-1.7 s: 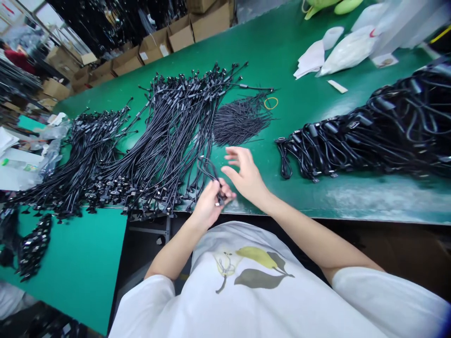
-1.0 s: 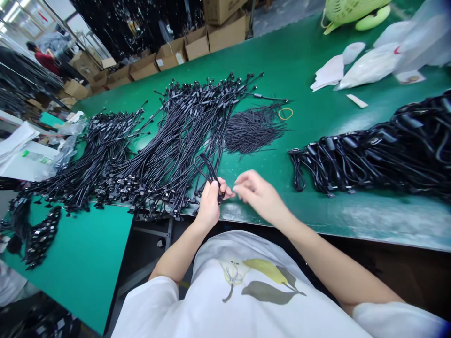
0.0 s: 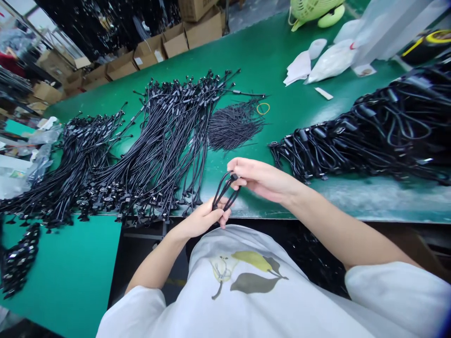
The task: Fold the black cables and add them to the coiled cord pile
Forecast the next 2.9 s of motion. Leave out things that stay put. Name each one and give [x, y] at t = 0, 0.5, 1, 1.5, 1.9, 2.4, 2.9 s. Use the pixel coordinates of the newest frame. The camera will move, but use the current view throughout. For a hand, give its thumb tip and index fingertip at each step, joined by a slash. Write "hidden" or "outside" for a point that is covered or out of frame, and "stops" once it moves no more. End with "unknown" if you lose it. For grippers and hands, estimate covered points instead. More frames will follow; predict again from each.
black cable: [224, 193] [227, 199] [233, 201] [229, 207] [221, 194] [211, 180] [219, 178]
black twist tie: hidden hidden hidden hidden hidden [253, 135] [237, 175]
left hand: [229, 209]/[231, 205] [225, 200]/[243, 204] [234, 206]/[238, 215] [236, 207]/[232, 214] [234, 210]/[228, 220] [214, 183]/[213, 193] [221, 184]/[226, 180]
right hand: [233, 169]/[228, 172] [226, 167]/[225, 178] [225, 167]/[228, 180] [232, 211]/[229, 207] [235, 210]/[242, 213] [251, 143]/[254, 143] [241, 173]/[237, 173]

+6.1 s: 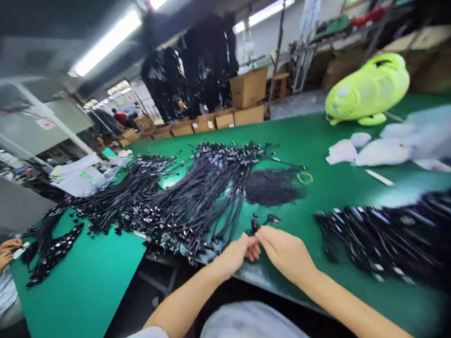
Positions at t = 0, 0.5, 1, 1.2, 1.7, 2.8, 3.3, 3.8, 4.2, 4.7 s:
black cable: [254, 231] [254, 239] [264, 240] [268, 241] [254, 237] [265, 235] [273, 241] [269, 243] [277, 249] [281, 250]
left hand: [251, 234]/[271, 252] [267, 250]/[273, 245] [267, 235]/[272, 263] [268, 233]/[275, 259] [248, 224]/[263, 235] [265, 234]/[270, 243] [273, 237]/[278, 253] [269, 240]/[278, 257] [270, 266]/[261, 258] [277, 270]/[266, 263]
right hand: [259, 234]/[260, 244] [264, 253]/[263, 263] [267, 230]/[272, 234] [274, 226]/[277, 232] [270, 256]/[273, 247] [274, 237]/[277, 242] [276, 225]/[274, 233] [275, 229]/[271, 228] [292, 233]/[277, 223] [294, 232]/[279, 219]

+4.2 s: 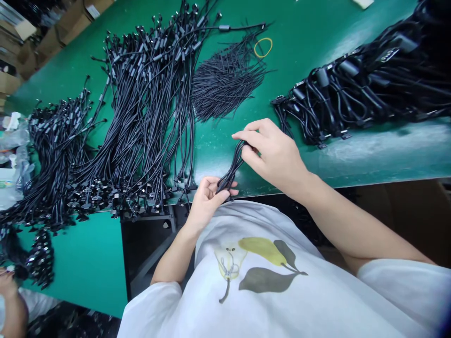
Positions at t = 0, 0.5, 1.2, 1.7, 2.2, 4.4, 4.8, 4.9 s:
black cable: [233, 169] [238, 169] [237, 188] [231, 197] [222, 175] hidden hidden hidden
left hand: [229, 191]/[221, 184] [234, 196]/[225, 187] [229, 208]/[219, 209] [225, 194]/[219, 196] [217, 187]/[215, 168] [161, 178]/[160, 168] [160, 167]/[160, 159] [161, 167]/[161, 160]
right hand: [247, 144]/[230, 139] [249, 142]/[231, 132] [245, 163]/[230, 168] [240, 188]/[233, 182] [230, 184]/[221, 178] [160, 109]/[165, 115] [131, 97]/[137, 97] [137, 92]/[144, 91]

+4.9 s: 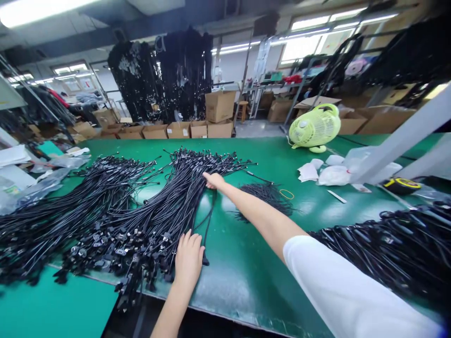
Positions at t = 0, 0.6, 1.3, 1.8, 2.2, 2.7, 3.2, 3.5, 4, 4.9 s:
bunch of black cables: hidden hidden hidden hidden [185, 197] [181, 172] [203, 186] [203, 176] [202, 196] hidden
left hand: [202, 246]/[204, 238] [183, 234]/[186, 229] [194, 214]/[187, 211] [194, 206]/[192, 205] [190, 189]/[190, 192] [190, 153]/[186, 152] [195, 230]/[196, 208] [194, 218]/[190, 207] [177, 222]/[179, 225] outside
right hand: [202, 179]/[205, 180] [210, 148]/[210, 153] [218, 138]/[216, 142] [214, 167]/[213, 172] [204, 189]/[206, 192] [208, 188]/[212, 195] [209, 150]/[208, 150] [208, 141]/[207, 138] [208, 172]/[206, 170] [224, 144]/[222, 149]

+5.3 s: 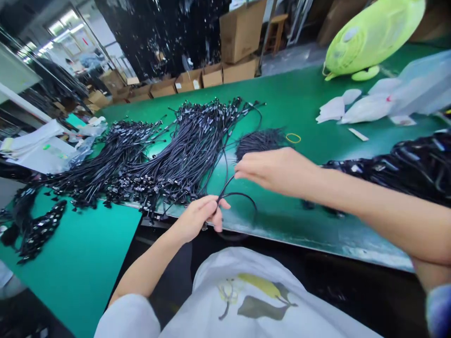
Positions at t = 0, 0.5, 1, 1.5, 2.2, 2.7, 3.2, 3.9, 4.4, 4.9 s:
black cable: [233, 193] [218, 173] [247, 184] [247, 193] [252, 206] [263, 217] [265, 216] [235, 191] [239, 188] [246, 207]
left hand: [215, 199]/[224, 204] [195, 169]/[204, 169] [239, 181]/[244, 188] [233, 187]/[240, 198] [252, 213]/[251, 224] [262, 210]/[277, 227] [269, 210]/[270, 223] [234, 183]/[236, 189] [245, 190]/[246, 188] [250, 212]/[251, 204]
right hand: [239, 179]/[242, 181] [289, 191]/[277, 190] [261, 179]/[258, 174] [256, 174]/[256, 186] [259, 188]/[251, 193] [256, 181]/[249, 185] [253, 175]/[252, 186] [240, 212]/[242, 207] [239, 210]/[235, 213] [249, 211]/[249, 207]

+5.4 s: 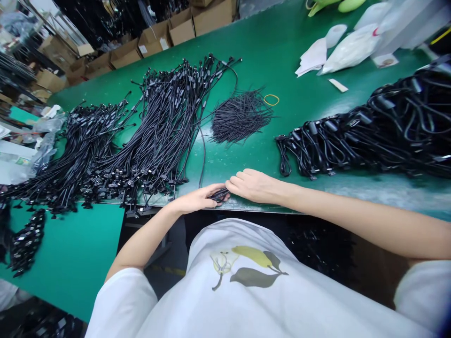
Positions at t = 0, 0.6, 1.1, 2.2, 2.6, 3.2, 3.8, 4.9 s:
black cable: [221, 194] [228, 199] [228, 204] [205, 169] [207, 171] [226, 166] [237, 171] [224, 173]
left hand: [220, 207]/[231, 190] [235, 199]/[236, 204] [234, 194]/[239, 204] [205, 174]/[210, 182] [209, 176]/[215, 178] [225, 178]/[230, 172] [235, 184]/[234, 187] [226, 188]/[245, 195]
right hand: [233, 187]/[233, 188] [233, 192]/[233, 191] [237, 196]/[240, 201] [255, 129]/[257, 129] [256, 133]/[257, 134] [228, 185]/[219, 181] [231, 186]/[235, 187] [227, 181]/[231, 191]

